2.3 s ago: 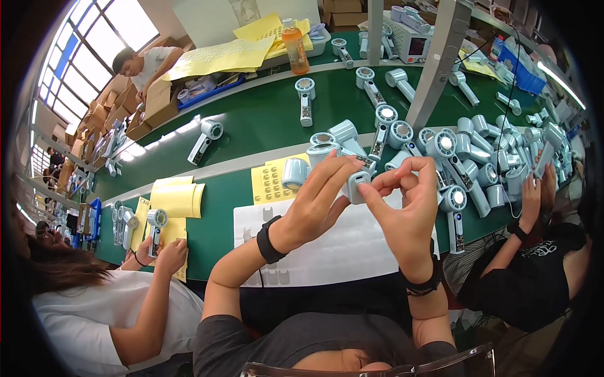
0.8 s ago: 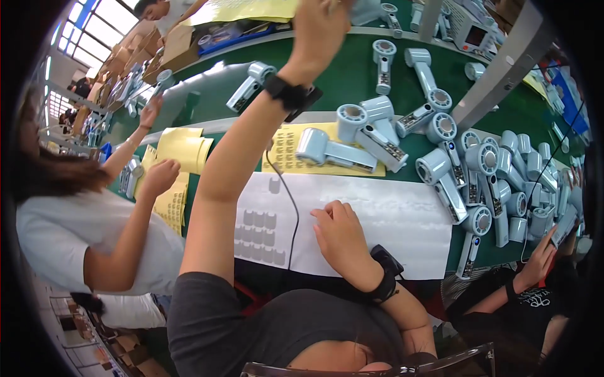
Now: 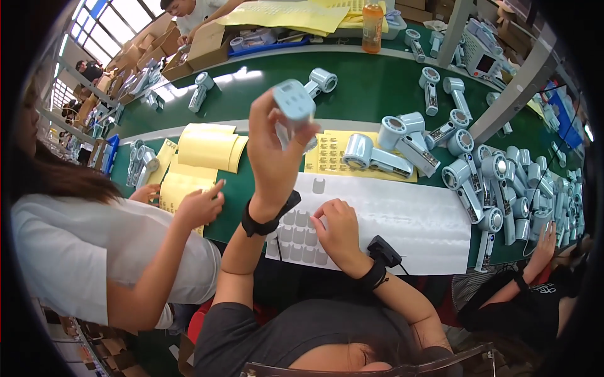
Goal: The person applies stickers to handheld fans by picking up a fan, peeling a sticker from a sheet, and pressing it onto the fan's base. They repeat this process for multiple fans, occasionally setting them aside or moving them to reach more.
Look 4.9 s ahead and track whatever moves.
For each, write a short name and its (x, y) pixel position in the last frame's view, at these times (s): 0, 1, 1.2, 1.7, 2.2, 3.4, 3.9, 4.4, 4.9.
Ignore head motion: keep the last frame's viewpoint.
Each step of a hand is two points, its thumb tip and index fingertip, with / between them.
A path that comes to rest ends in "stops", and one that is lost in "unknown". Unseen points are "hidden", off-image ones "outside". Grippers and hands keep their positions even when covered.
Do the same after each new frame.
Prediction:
light blue handheld fan: (294, 111) (426, 174) (426, 173) (411, 78) (452, 94) stops
light blue handheld fan: (429, 90) (429, 90) (429, 90) (429, 90) (470, 89) (258, 183) (271, 165) (288, 172) (316, 179)
left hand: (312, 123)/(278, 93) (398, 183)/(424, 161) (400, 185)/(427, 161) (413, 113)/(437, 109) (454, 104)/(464, 102) (256, 163)/(241, 147) (290, 176)/(264, 148) (304, 183)/(284, 151) (323, 195)/(319, 166)
right hand: (318, 218)/(322, 215) (434, 186)/(462, 173) (432, 186)/(462, 173) (433, 185)/(447, 186) (417, 206)/(424, 203) (327, 191)/(327, 178) (325, 190)/(328, 183) (322, 189)/(325, 184) (333, 185)/(349, 167)

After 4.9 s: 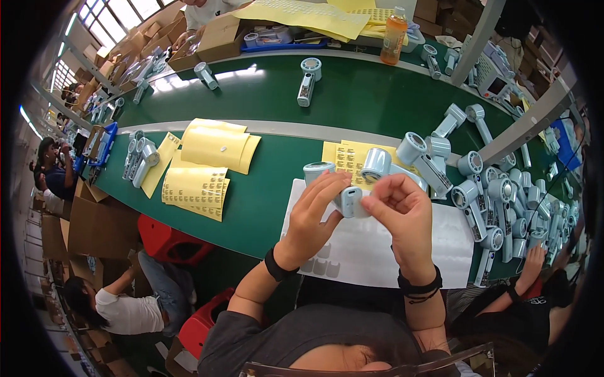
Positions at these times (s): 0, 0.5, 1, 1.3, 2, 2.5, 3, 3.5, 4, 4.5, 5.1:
light blue handheld fan: (338, 190) (342, 195) (336, 194) (354, 112) (448, 112) stops
light blue handheld fan: (449, 121) (449, 121) (449, 121) (449, 121) (449, 121) (522, 164) (559, 198) (330, 165) (333, 171) stops
light blue handheld fan: (308, 80) (308, 80) (308, 80) (308, 80) (360, 82) (344, 91) (312, 137) (244, 227) (253, 231) (243, 236) (242, 249)
left hand: (344, 208)/(347, 179) (348, 209)/(350, 184) (341, 214)/(344, 189) (361, 156)/(384, 146) (357, 109)/(356, 83) (328, 110)/(320, 95) (284, 150)/(270, 138) (235, 220)/(216, 207) (289, 228)/(250, 213) (306, 230)/(268, 207) (321, 235)/(312, 214)
right hand: (363, 201)/(378, 183) (357, 204)/(387, 183) (357, 208)/(385, 195) (366, 210)/(378, 200) (481, 205)/(483, 203) (473, 138)/(475, 132) (530, 208)/(552, 174) (342, 189)/(333, 161) (325, 234)/(327, 225) (318, 231)/(322, 226) (320, 234)/(347, 205)

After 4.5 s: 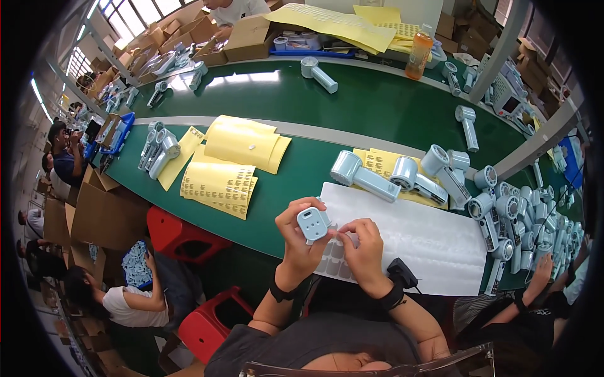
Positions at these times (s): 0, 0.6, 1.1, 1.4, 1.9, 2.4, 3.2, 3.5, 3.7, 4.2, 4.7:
light blue handheld fan: (363, 176) (363, 176) (363, 176) (363, 176) (363, 176) (363, 176) (363, 176) (363, 176) (361, 177) (412, 206) (446, 216)
light blue handheld fan: (312, 222) (338, 228) (348, 224) (383, 165) (425, 92) (471, 134) stops
light blue handheld fan: (319, 74) (319, 74) (319, 74) (319, 74) (319, 74) (363, 81) (286, 161) stops
left hand: (338, 231)/(303, 205) (351, 236)/(348, 214) (351, 236)/(349, 214) (375, 222)/(394, 210) (409, 135)/(420, 131) (350, 89)/(349, 74) (321, 184)/(328, 166) (373, 202)/(386, 179) (368, 199)/(381, 176) (385, 218)/(409, 195) (392, 228)/(420, 207)
right hand: (343, 234)/(347, 229) (357, 233)/(383, 207) (357, 235)/(385, 217) (399, 219)/(396, 192) (450, 215)/(453, 199) (433, 233)/(434, 217) (360, 258)/(358, 247) (351, 257)/(353, 249) (347, 255)/(350, 248) (418, 228)/(426, 217) (424, 229)/(445, 209)

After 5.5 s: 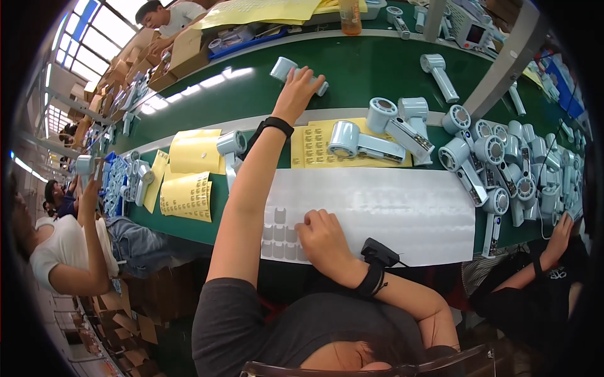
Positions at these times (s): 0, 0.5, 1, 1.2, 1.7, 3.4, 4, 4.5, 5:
light blue handheld fan: (297, 75) (348, 71) stops
light blue handheld fan: (365, 143) (369, 143) (317, 138) (304, 146) (310, 149) (391, 196) (313, 73) (406, 72) (406, 72)
light blue handheld fan: (398, 125) (398, 125) (398, 125) (398, 125) (398, 125) (398, 125) (398, 125) (400, 128) (383, 152)
left hand: (308, 87)/(325, 76) (377, 162)/(386, 142) (301, 127)/(307, 111) (290, 121)/(294, 117) (307, 139)/(296, 120) (363, 203)/(374, 178) (320, 85)/(335, 69) (396, 151)/(416, 135) (375, 163)/(390, 134)
right hand: (305, 233)/(303, 226) (298, 239)/(298, 230) (298, 233)/(299, 226) (295, 234)/(297, 228) (338, 222)/(344, 215) (379, 199)/(409, 187) (334, 247)/(331, 240) (319, 257)/(320, 251) (389, 204)/(404, 189)

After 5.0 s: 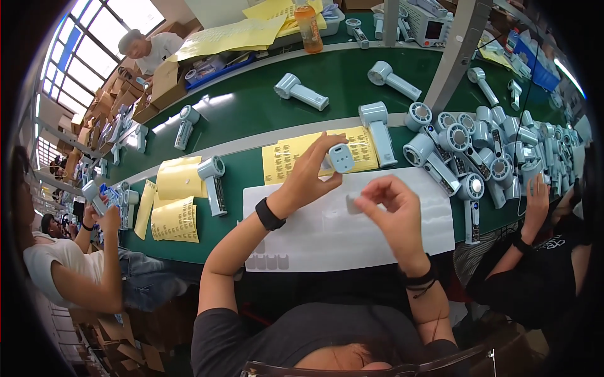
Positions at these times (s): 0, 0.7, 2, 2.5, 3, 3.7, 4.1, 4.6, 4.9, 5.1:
light blue handheld fan: (338, 158) (340, 166) (332, 165) (326, 151) (265, 86) stops
light blue handheld fan: (186, 126) (186, 126) (186, 126) (186, 126) (186, 126) (207, 132) (207, 180) (234, 191) (247, 193) (252, 193)
left hand: (337, 171)/(345, 141) (340, 188)/(355, 155) (343, 191)/(355, 156) (339, 171)/(353, 145) (273, 98)/(267, 81) (240, 116)/(230, 110) (252, 177)/(230, 159) (275, 195)/(256, 176) (290, 200)/(275, 179) (292, 201)/(277, 179)
right hand: (351, 205)/(364, 189) (354, 175)/(382, 159) (355, 173)/(380, 160) (373, 164)/(391, 155) (308, 228)/(303, 214) (270, 233)/(269, 224) (269, 235)/(267, 227) (279, 200)/(285, 191) (279, 195)/(296, 171) (281, 195)/(305, 170)

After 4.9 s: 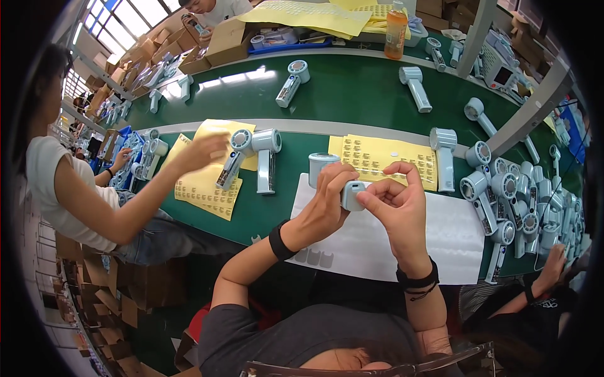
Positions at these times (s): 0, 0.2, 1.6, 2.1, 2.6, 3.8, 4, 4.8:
light blue handheld fan: (341, 185) (343, 186) (354, 221) (354, 221) (354, 221) (361, 230) (356, 224) (368, 87)
light blue handheld fan: (293, 82) (293, 82) (293, 82) (293, 82) (293, 82) (293, 82) (293, 82) (423, 81)
left hand: (352, 199)/(355, 175) (355, 200)/(358, 176) (353, 185)/(359, 167) (359, 191)/(360, 172) (363, 201)/(360, 172) (358, 226)/(376, 200) (344, 230)/(365, 220) (412, 107)/(400, 88)
right hand: (360, 195)/(380, 174) (361, 195)/(390, 176) (390, 157)/(395, 156) (380, 163)/(384, 162) (379, 165)/(381, 162) (376, 256)/(376, 250) (407, 241)/(408, 233) (428, 229)/(431, 222)

